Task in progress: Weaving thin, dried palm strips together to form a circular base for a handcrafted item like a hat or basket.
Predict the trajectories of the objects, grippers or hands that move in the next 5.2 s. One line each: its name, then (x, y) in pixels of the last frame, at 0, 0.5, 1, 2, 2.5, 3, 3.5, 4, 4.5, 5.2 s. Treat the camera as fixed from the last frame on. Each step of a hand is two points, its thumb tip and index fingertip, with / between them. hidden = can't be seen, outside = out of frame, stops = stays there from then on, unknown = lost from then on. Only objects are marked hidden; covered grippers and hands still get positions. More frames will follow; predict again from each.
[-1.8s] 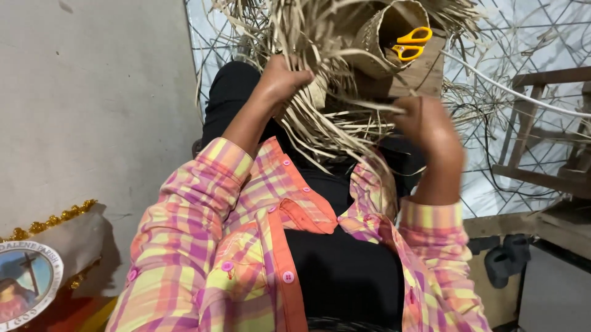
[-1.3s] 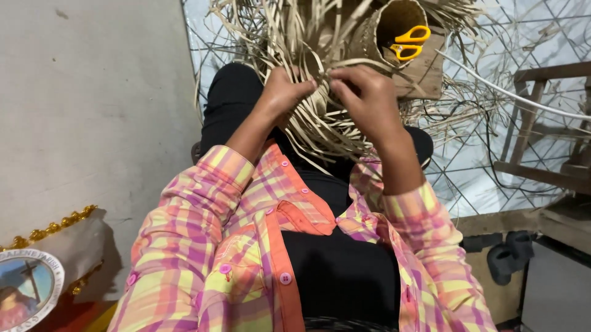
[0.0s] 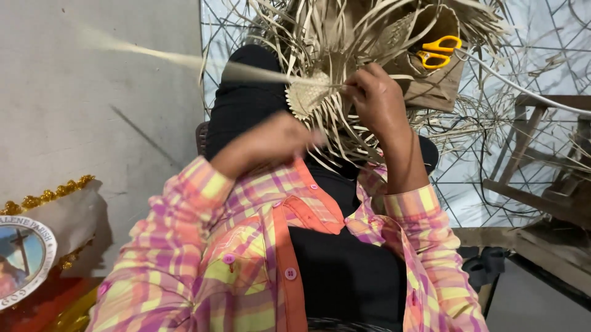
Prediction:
partly woven palm-strip piece with loose ends: (323, 81) (328, 76) (328, 73) (333, 75) (324, 66) (330, 74) (323, 78) (320, 79) (325, 81) (326, 81)
left hand: (312, 136)/(303, 155) (329, 98)/(322, 93) (320, 89)/(321, 91) (326, 100)/(323, 98) (322, 102)/(313, 100) (322, 105)/(317, 103) (324, 103)/(317, 104) (324, 103)/(320, 106) (328, 107)/(323, 111) (323, 104)/(321, 105)
right hand: (343, 89)/(349, 87) (334, 98)/(340, 96) (337, 97)/(341, 96) (333, 85)/(321, 81) (326, 84)/(328, 89) outside (347, 106)/(348, 117) (327, 125)/(342, 130) (331, 115)/(331, 115) (349, 97)/(354, 88)

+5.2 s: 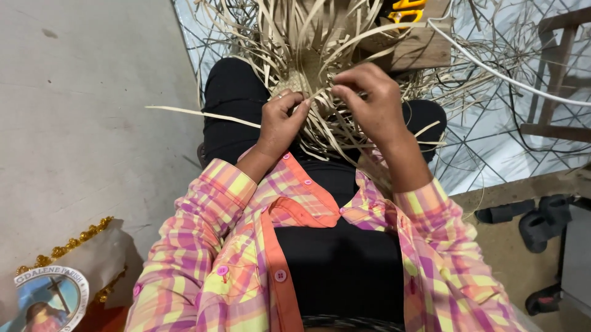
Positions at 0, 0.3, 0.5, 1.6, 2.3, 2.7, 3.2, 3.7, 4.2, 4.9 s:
left hand: (309, 101)/(307, 103) (312, 110)/(308, 106) (313, 120)/(303, 120) (314, 106)/(304, 122) (311, 113)/(310, 114) (308, 117)/(303, 123) (306, 113)/(309, 114) (307, 110)/(312, 106) (307, 105)/(305, 103) (307, 101)/(304, 103)
right hand: (331, 88)/(333, 78) (313, 88)/(315, 88) (310, 85)/(309, 87) (329, 92)/(332, 99) (313, 100)/(314, 94) (313, 112)/(311, 109) (317, 132)/(320, 131) (315, 125)/(316, 122) (311, 125)/(314, 121) (319, 91)/(324, 93)

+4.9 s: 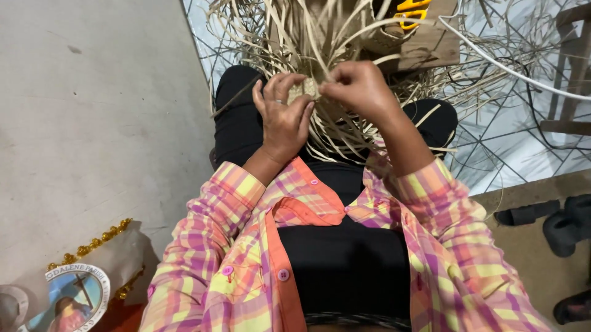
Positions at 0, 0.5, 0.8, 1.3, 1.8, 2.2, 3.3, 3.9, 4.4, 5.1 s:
partly woven palm-strip piece with loose ends: (312, 81) (316, 80) (310, 73) (308, 74) (305, 73) (302, 73) (302, 88) (308, 80) stops
left hand: (313, 102)/(310, 104) (312, 107)/(310, 101) (300, 80)/(304, 75) (308, 99)/(308, 92) (307, 102)/(308, 97) (308, 114)/(313, 101) (309, 127)/(314, 119) (310, 101)/(313, 94) (310, 98)/(313, 98) (320, 115)/(314, 112)
right hand: (324, 91)/(329, 92) (312, 132)/(319, 126) (329, 146)/(346, 135) (395, 170)/(385, 148) (323, 115)/(322, 114) (314, 85)/(317, 94) (298, 64)/(298, 68) (314, 120)/(319, 112) (337, 110)/(340, 105) (322, 104)/(323, 104)

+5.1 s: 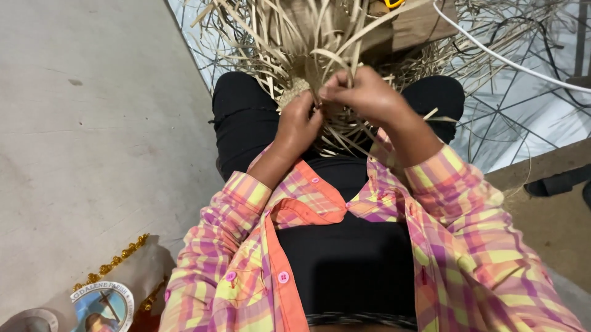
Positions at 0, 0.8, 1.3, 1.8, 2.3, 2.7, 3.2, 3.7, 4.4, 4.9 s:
left hand: (324, 109)/(317, 106) (319, 107)/(320, 101) (324, 104)/(321, 107) (319, 101)/(316, 108) (320, 103)/(318, 102) (319, 106)/(318, 102) (322, 101)/(322, 101) (316, 102)/(322, 94) (321, 95)/(321, 93) (323, 100)/(325, 99)
right hand: (322, 98)/(323, 98) (334, 129)/(342, 124) (323, 134)/(344, 131) (331, 118)/(337, 112) (335, 71)/(337, 56) (329, 83)/(323, 62) (333, 111)/(338, 105) (340, 101)/(339, 99) (392, 163)/(402, 119) (343, 95)/(339, 98)

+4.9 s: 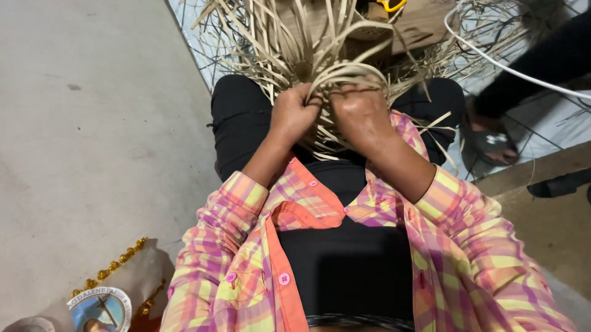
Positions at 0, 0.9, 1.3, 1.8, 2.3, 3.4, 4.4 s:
partly woven palm-strip piece with loose ends: (307, 76) (307, 88) (311, 84) (316, 80) (311, 83) (305, 28) outside
left hand: (317, 102)/(319, 100) (310, 106)/(293, 111) (344, 111)/(337, 109) (324, 77)/(323, 81) (330, 112)/(325, 91) (265, 122)/(271, 118) (383, 5)/outside
right hand: (337, 97)/(333, 99) (335, 97)/(334, 92) (336, 96)/(337, 86) (362, 69)/(364, 63) (428, 63)/(407, 51) (364, 51)/(355, 40) (423, 9)/(421, 3)

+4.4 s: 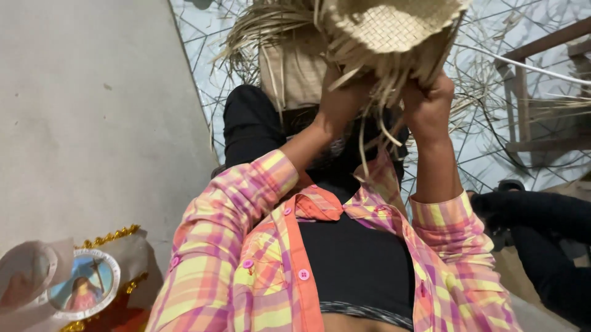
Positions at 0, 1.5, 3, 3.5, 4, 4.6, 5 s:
partly woven palm-strip piece with loose ends: (392, 37) (375, 57) (309, 120) (312, 124) (307, 116) (313, 121) (311, 119)
left hand: (377, 76)/(371, 54) (330, 92)/(302, 52) (307, 131)/(305, 133) (311, 145)/(306, 146) (284, 126)/(281, 123) (308, 132)/(306, 134) (313, 131)/(310, 133)
right hand: (405, 83)/(404, 79) (391, 115)/(386, 102) (330, 168)/(330, 152) (326, 136)/(334, 134) (279, 136)/(281, 137) (347, 105)/(344, 95) (338, 117)/(339, 120)

